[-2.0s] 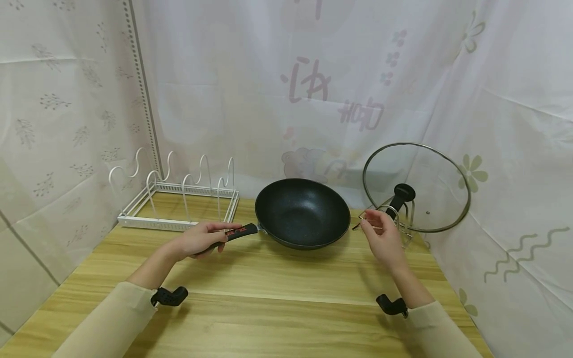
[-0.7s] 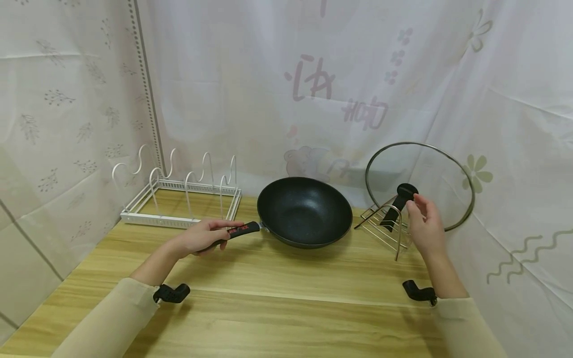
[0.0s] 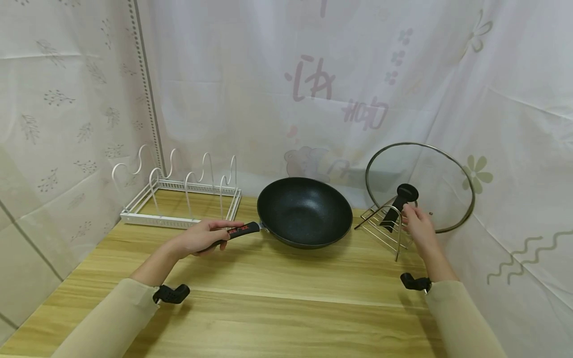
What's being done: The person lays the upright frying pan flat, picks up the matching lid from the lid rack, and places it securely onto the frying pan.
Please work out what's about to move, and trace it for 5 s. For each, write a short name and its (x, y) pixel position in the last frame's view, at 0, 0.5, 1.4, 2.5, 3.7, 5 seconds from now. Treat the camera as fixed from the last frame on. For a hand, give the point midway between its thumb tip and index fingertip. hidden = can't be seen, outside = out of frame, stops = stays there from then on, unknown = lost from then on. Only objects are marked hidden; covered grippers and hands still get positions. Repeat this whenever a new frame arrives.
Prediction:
glass lid with black handle: (420, 188) (419, 188) (421, 187) (436, 176) (452, 153) (433, 149)
right hand: (402, 205) (387, 200) (390, 199) (404, 190) (416, 175) (406, 170)

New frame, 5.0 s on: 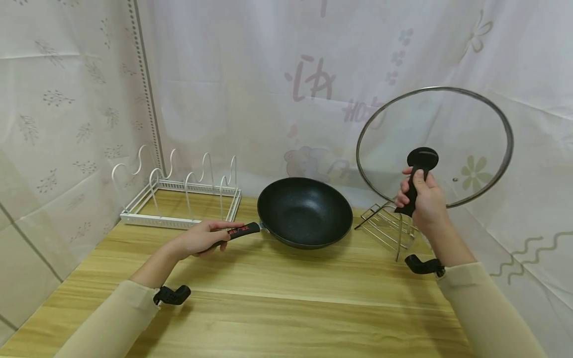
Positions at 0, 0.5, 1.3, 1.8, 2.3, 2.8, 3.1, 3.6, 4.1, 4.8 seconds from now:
glass lid with black handle: (434, 149) (417, 158) (401, 171) (390, 178) (379, 185) (368, 191) (362, 196) (354, 202) (346, 208) (336, 214)
right hand: (407, 170) (398, 172) (389, 179) (380, 182) (371, 187) (360, 192) (354, 195) (347, 200) (339, 204) (330, 206)

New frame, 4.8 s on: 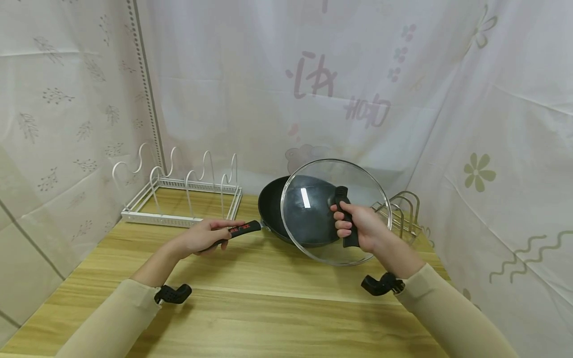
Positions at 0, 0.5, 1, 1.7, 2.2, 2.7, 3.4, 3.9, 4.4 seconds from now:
glass lid with black handle: (337, 212) (329, 214) (320, 217) (317, 208) (316, 203) (314, 202) (311, 201) (308, 203) (307, 207)
right hand: (331, 204) (323, 204) (313, 205) (311, 197) (310, 190) (307, 187) (302, 185) (299, 187) (298, 190)

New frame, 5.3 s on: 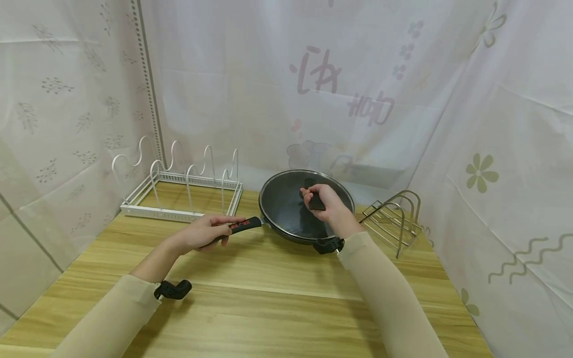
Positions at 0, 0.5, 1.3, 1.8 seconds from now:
right hand: (298, 189) (300, 188) (300, 188) (310, 192)

